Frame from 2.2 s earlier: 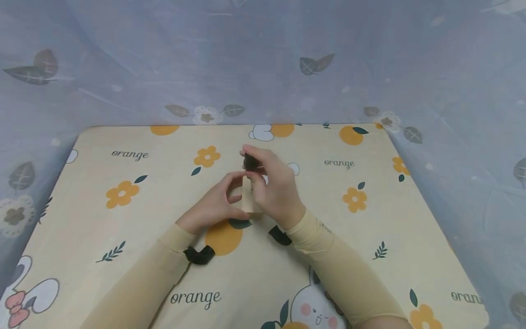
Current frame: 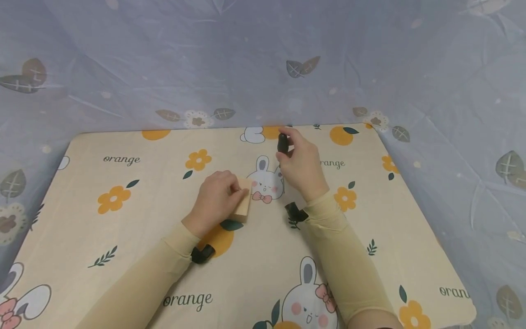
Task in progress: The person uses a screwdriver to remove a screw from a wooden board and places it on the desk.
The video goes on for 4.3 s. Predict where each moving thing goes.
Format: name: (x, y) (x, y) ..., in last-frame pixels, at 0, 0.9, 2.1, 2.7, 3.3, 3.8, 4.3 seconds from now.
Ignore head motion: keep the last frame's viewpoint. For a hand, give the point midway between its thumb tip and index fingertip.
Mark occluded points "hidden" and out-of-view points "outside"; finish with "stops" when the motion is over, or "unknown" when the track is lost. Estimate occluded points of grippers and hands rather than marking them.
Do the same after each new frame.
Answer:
black-handled screwdriver: (283, 154) (280, 155) (288, 176) (285, 185) (281, 195) (276, 201) (271, 204)
left hand: (242, 193) (244, 195) (243, 210) (250, 245) (252, 252) stops
right hand: (278, 141) (276, 143) (282, 163) (281, 172) (277, 180) (270, 186) (267, 188)

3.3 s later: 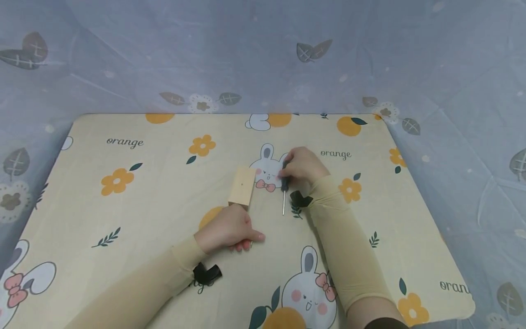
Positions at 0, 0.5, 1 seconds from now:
black-handled screwdriver: (285, 186) (280, 192) (275, 194)
right hand: (281, 170) (275, 176) (271, 177)

